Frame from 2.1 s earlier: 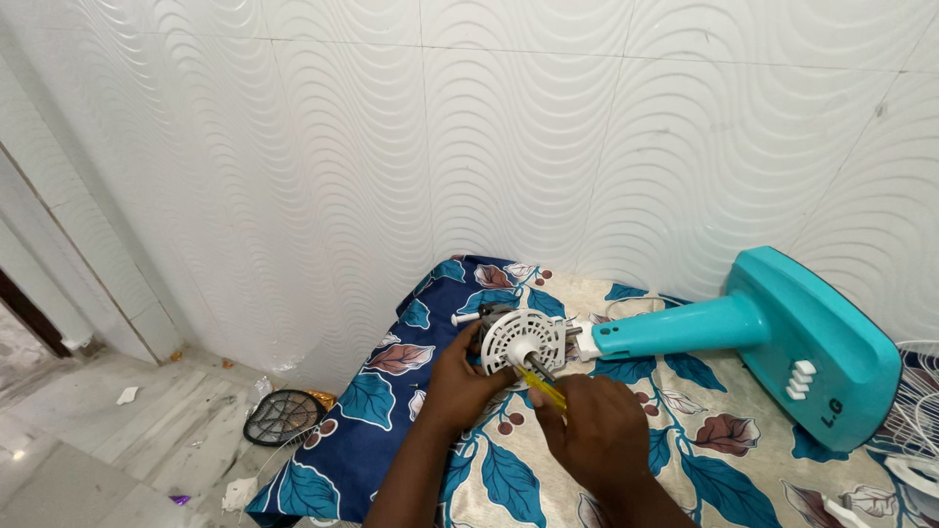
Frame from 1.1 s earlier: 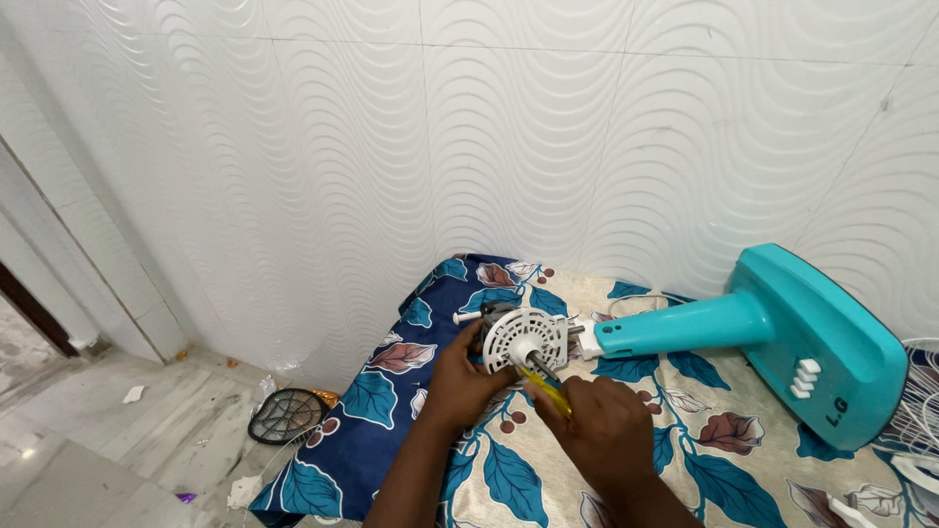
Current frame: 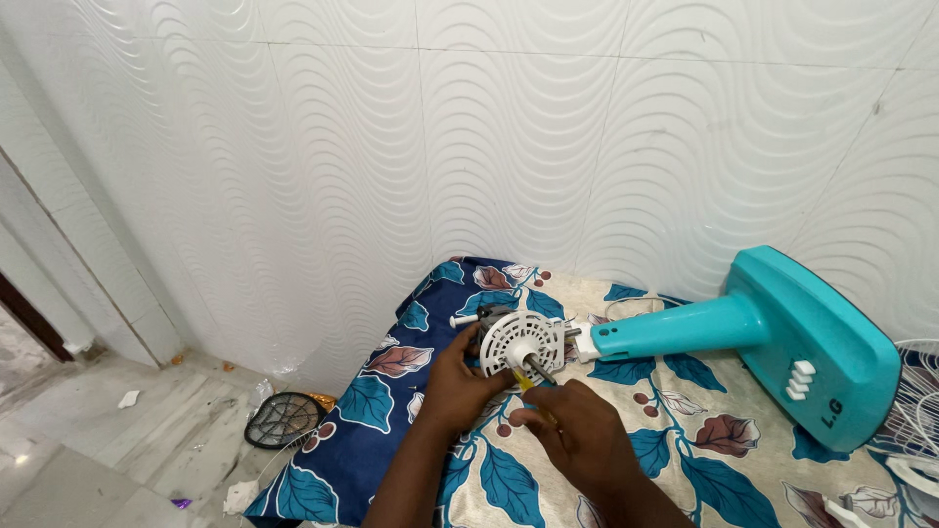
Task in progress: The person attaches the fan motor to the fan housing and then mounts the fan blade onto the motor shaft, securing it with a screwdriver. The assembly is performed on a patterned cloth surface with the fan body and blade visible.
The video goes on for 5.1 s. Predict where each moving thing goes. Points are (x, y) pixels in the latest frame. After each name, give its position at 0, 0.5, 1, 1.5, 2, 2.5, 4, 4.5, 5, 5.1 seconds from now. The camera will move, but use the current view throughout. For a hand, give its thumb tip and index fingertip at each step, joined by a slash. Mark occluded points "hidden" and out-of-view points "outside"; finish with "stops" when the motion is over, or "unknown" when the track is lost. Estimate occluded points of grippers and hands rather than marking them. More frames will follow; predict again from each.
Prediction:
yellow-handled screwdriver: (531, 389) (544, 394) (542, 390) (538, 382) (550, 388) (542, 395) (541, 393) stops
right hand: (517, 421)/(530, 394) (532, 403)/(554, 403) (535, 405)/(545, 383) (533, 402)/(539, 382) (542, 391)/(558, 380) (529, 402)/(545, 386) (525, 401)/(547, 385) (540, 400)/(553, 387) (540, 388)/(566, 396) (539, 400)/(559, 380)

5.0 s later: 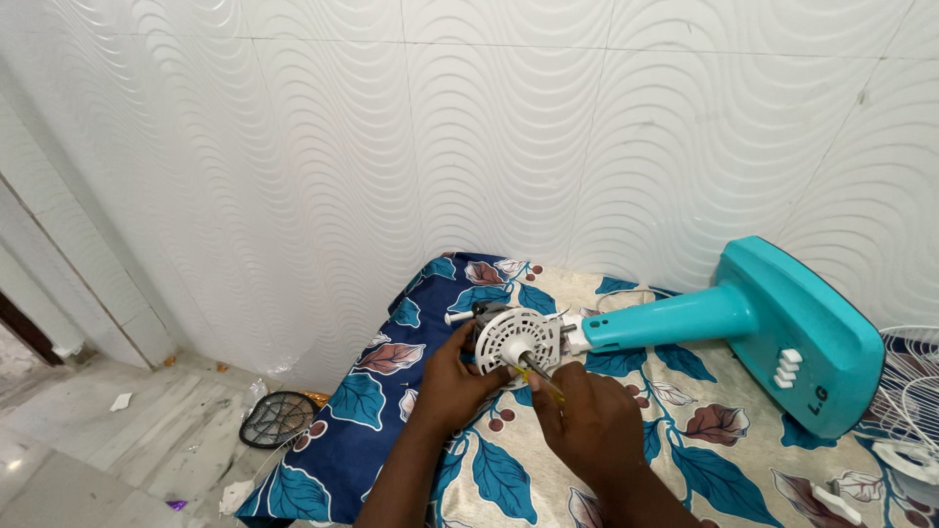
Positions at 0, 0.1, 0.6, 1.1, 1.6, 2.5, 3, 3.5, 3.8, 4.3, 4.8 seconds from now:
yellow-handled screwdriver: (541, 384) (540, 385) (533, 392) (533, 389) (540, 387) (536, 391) (535, 399) (533, 395) (536, 392) (525, 391) (520, 385)
right hand: (532, 383)/(557, 391) (531, 396)/(550, 376) (511, 396)/(548, 406) (519, 396)/(537, 383) (525, 390)/(546, 377) (516, 398)/(530, 375) (520, 413)/(528, 388) (522, 407)/(528, 386) (530, 407)/(533, 382) (511, 408)/(528, 386) (522, 414)/(517, 396)

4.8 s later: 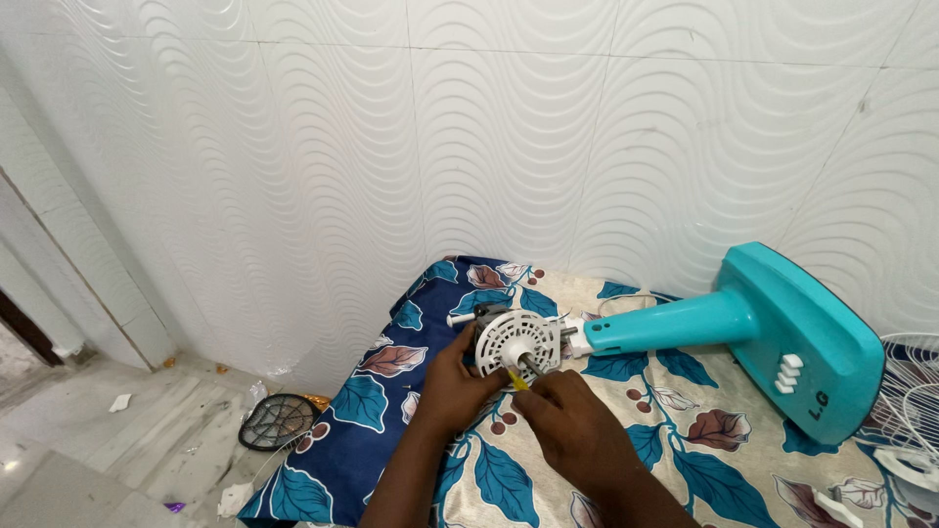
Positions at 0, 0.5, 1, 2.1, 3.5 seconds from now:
yellow-handled screwdriver: (522, 386) (519, 382) (526, 389) (559, 393) (576, 370)
left hand: (510, 375)/(492, 322) (512, 376)/(494, 323) (511, 379)/(496, 327) (482, 380)/(471, 336) (530, 359)/(549, 331)
right hand: (524, 415)/(518, 397) (517, 407)/(525, 382) (518, 397)/(529, 381) (539, 401)/(549, 385) (559, 366)/(558, 348)

